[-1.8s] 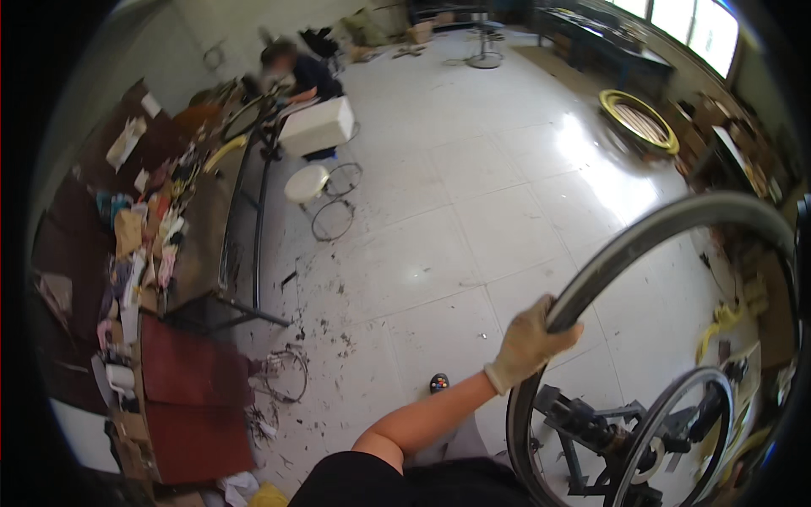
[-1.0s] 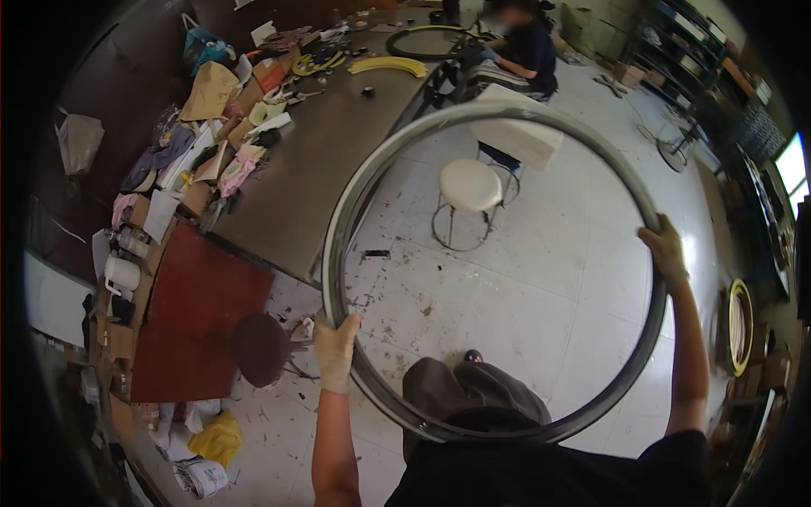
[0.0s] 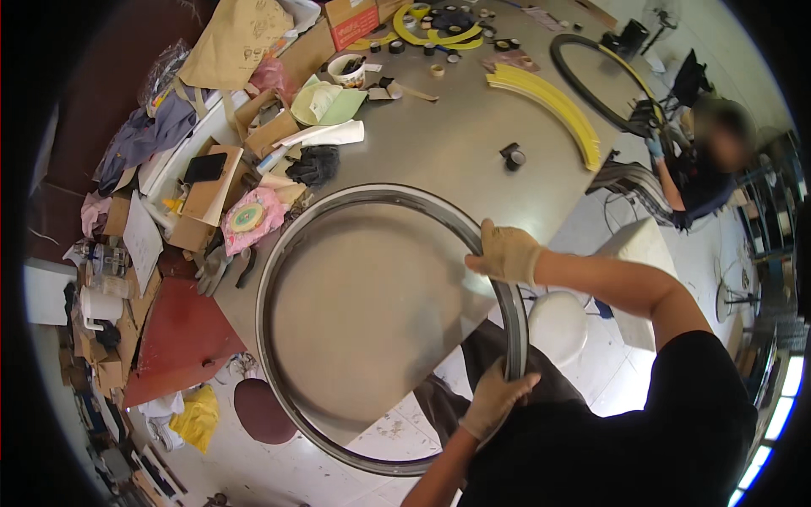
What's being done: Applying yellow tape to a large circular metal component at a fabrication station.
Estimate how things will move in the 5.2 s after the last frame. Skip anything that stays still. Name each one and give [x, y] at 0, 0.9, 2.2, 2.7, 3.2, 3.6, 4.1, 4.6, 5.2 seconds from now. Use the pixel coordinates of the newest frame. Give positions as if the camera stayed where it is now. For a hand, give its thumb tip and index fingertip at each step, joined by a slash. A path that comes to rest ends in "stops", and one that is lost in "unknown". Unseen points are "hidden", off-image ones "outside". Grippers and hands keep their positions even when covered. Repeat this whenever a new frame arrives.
large metal ring: [390, 330] [365, 337] [355, 358] [390, 347] [429, 334] [424, 286] [420, 263] [421, 260] [424, 255]
black cloth: [313, 165] [465, 191] [443, 348] [476, 286] [506, 224] [522, 145] [478, 128] [428, 116] [549, 148]
black tape scrap: [508, 148] [508, 148] [508, 148] [508, 148] [508, 148] [508, 148] [494, 107] hidden hidden
left hand: [533, 375]/[526, 369] [503, 430]/[484, 423] [503, 440]/[479, 442] [519, 423]/[504, 414] [555, 400]/[529, 394] [551, 304]/[536, 306] [545, 251]/[521, 262] [546, 248]/[522, 264] [540, 239]/[519, 258]
right hand: [472, 262]/[491, 246] [455, 211]/[456, 198] [425, 404]/[422, 399] [470, 400]/[459, 395] [506, 236]/[500, 219] [514, 136]/[517, 127] [481, 143]/[475, 125] [437, 132]/[428, 120] [559, 160]/[554, 143]

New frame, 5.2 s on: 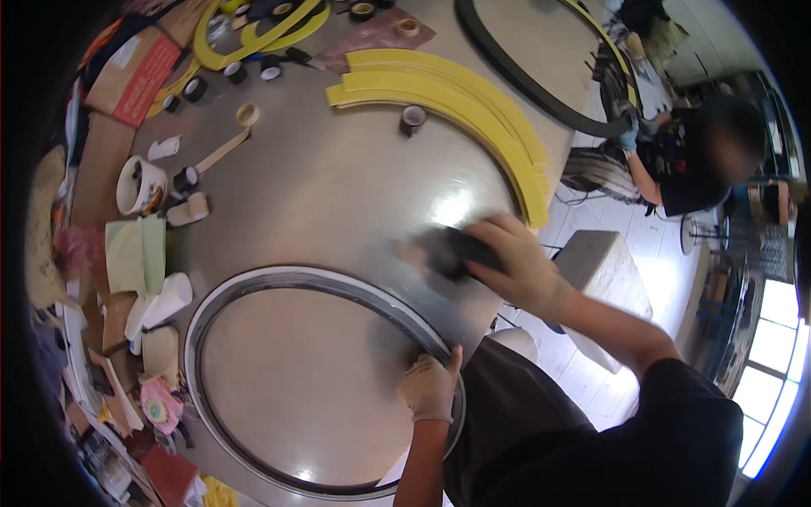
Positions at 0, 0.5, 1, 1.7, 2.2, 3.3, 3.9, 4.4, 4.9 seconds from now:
large metal ring: [324, 382] [326, 374] [333, 349] stops
black cloth: [454, 251] [527, 308] [398, 193] stops
curved yellow strip: hidden hidden hidden hidden [492, 102] [389, 355] [199, 294] [190, 346] [178, 348]
curved yellow strip: hidden hidden hidden hidden [460, 147] [383, 350] hidden hidden [289, 463]
rolled white paper: [165, 302] [165, 302] [165, 302] [165, 302] [165, 302] [165, 302] [165, 302] [165, 302] [152, 280]
left hand: [457, 350]/[433, 374] [420, 297]/[383, 309] [398, 314]/[388, 309] [483, 266]/[477, 263] [550, 120]/[505, 96] [277, 407]/[303, 356] [321, 455]/[309, 450] [273, 447]/[247, 449] [306, 478]/[285, 480]
right hand: [475, 266]/[465, 231] [537, 320]/[531, 292] [436, 242]/[426, 201] [487, 132]/[499, 117] [568, 204]/[544, 188] [476, 352]/[433, 307] [215, 302]/[194, 281] [219, 338]/[190, 339] [172, 302]/[154, 281]

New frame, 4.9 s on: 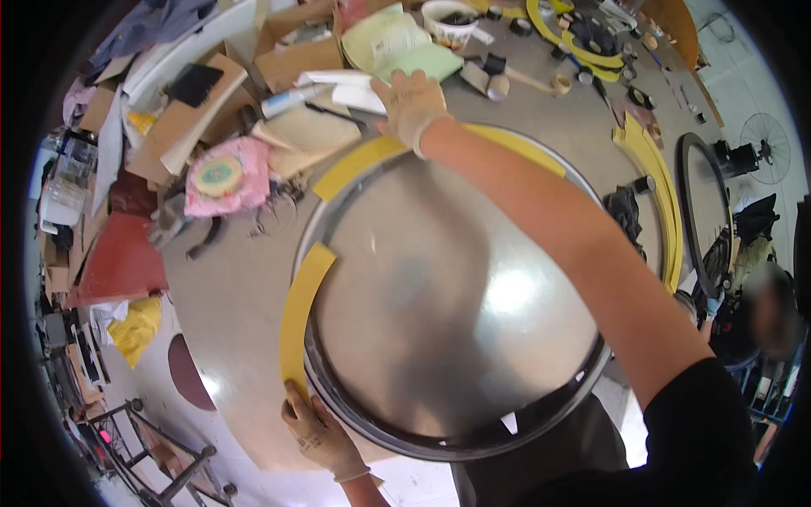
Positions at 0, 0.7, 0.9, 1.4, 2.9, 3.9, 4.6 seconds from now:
curved yellow strip: [408, 139] [408, 139] [428, 141] [445, 138] [405, 116] stops
curved yellow strip: [295, 378] [305, 365] [307, 361] [281, 339] [256, 307] stops
curved yellow strip: hidden hidden hidden hidden [708, 218] [519, 464] [505, 454]
curved yellow strip: hidden hidden hidden hidden [692, 221] [489, 459] [530, 397]
rolled white paper: [361, 95] [295, 29] [295, 29] [295, 29] hidden hidden hidden
left hand: [317, 407]/[288, 391] [330, 384]/[301, 372] [331, 371]/[303, 359] [307, 354]/[285, 339] [670, 277]/[685, 258] outside [506, 455]/[512, 435]
right hand: [383, 124]/[385, 93] [319, 105]/[309, 71] [420, 162]/[414, 128] [428, 156]/[417, 139] [711, 231]/[707, 222] [532, 467]/[528, 465] [508, 457]/[510, 453]

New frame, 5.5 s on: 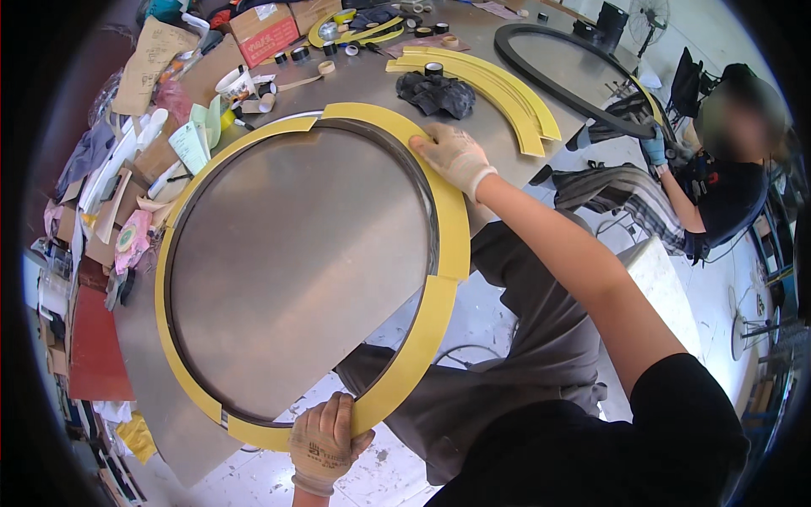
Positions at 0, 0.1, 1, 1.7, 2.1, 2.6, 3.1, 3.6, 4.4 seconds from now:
curved yellow strip: [378, 403] [379, 402] [384, 387] [415, 375] [452, 354] [454, 335] [468, 322] stops
round white stool: hidden hidden hidden hidden hidden hidden hidden [497, 383] [458, 389]
left hand: [366, 426]/[344, 395] [368, 427]/[345, 396] [361, 435]/[328, 407] [380, 424]/[348, 396] [410, 413]/[386, 389] [415, 414]/[389, 393] [445, 432]/[423, 410] [508, 387]/[502, 374] [470, 394]/[467, 393]
right hand: [416, 139]/[427, 134] [414, 136]/[426, 131] [394, 402]/[387, 367] [417, 384]/[410, 363] [454, 358]/[437, 339] [457, 67]/[455, 64] [447, 64]/[442, 62] [446, 128]/[446, 110] [469, 156]/[462, 149]

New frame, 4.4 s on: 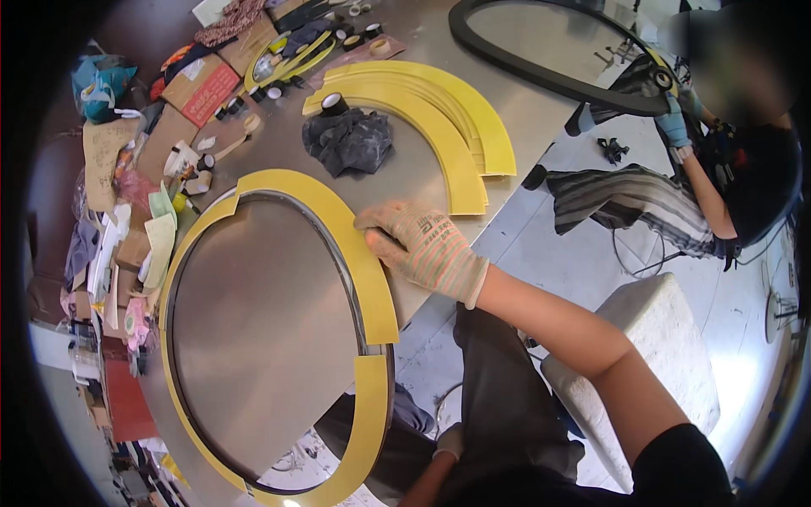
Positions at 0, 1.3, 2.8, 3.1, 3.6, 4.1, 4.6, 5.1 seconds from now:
black tape roll: [333, 105] [500, 23] [683, 458] [653, 459] outside outside outside outside
left hand: [465, 430]/[464, 427] [276, 84]/[275, 84] [627, 471]/[642, 461] [595, 471]/[596, 471] outside outside outside outside
right hand: [374, 239]/[369, 225] [515, 46]/[473, 79] [622, 459]/[650, 437] [594, 458]/[618, 436] outside/[542, 490] outside outside outside

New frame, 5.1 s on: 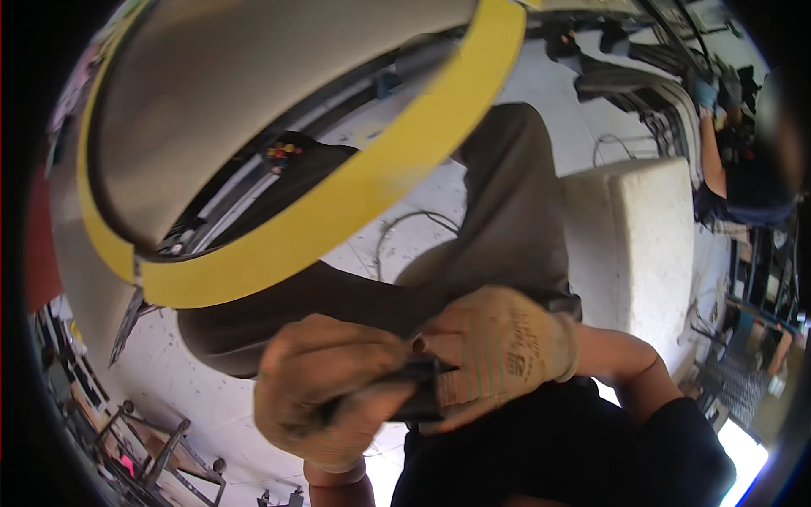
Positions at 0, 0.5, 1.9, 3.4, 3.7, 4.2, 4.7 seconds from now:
large metal ring: [285, 108] [285, 108] [291, 114] [316, 97] [315, 107] [304, 85] [293, 96]
black tape roll: [416, 388] [361, 329] [357, 250] hidden hidden hidden [373, 252]
curved yellow strip: [374, 177] [374, 177] [384, 205] [387, 205] [387, 200] [384, 205] [390, 200]
left hand: [420, 382]/[385, 359] [323, 239]/[296, 227] [309, 296]/[264, 223] [332, 270]/[287, 214] [345, 281]/[291, 207] [227, 277]/[282, 216] [268, 278]/[285, 211]
right hand: [428, 417]/[437, 383] [384, 373]/[356, 346] [397, 251]/[373, 160] [405, 233]/[382, 162] [409, 230]/[383, 157] [410, 244]/[378, 165] [412, 228]/[383, 156]

